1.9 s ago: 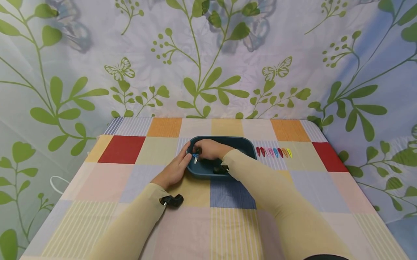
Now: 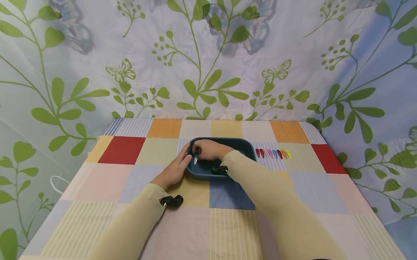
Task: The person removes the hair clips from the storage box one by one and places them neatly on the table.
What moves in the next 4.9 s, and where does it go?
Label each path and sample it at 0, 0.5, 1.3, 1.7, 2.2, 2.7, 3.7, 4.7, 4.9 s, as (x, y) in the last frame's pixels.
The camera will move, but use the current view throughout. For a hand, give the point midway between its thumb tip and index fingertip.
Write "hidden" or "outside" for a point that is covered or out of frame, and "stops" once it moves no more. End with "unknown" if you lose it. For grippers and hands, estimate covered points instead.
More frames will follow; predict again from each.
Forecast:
blue hair clip: (196, 155) (213, 139) hidden hidden (292, 151) stops
right hand: (199, 156) (214, 139) (287, 140) (297, 149) (297, 151) (297, 152) (297, 153) (298, 151) (297, 143)

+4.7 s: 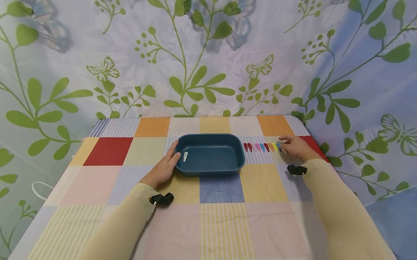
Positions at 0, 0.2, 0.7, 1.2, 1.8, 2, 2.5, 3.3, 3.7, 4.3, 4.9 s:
right hand: (283, 144) (282, 137) (238, 132) (203, 143) (192, 147) (190, 150) (187, 156) stops

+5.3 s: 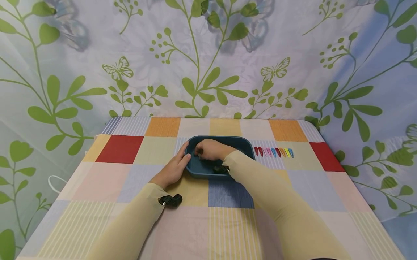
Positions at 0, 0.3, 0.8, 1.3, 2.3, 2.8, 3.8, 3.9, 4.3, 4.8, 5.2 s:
white hair clip: hidden hidden hidden (206, 147) (256, 127) (279, 130) (294, 138) (294, 139) (296, 143) (296, 150) (295, 152)
right hand: (200, 157) (200, 156) (200, 152) (206, 146) (256, 129) (282, 128) (297, 138) (298, 139) (300, 141) (301, 150) (300, 152)

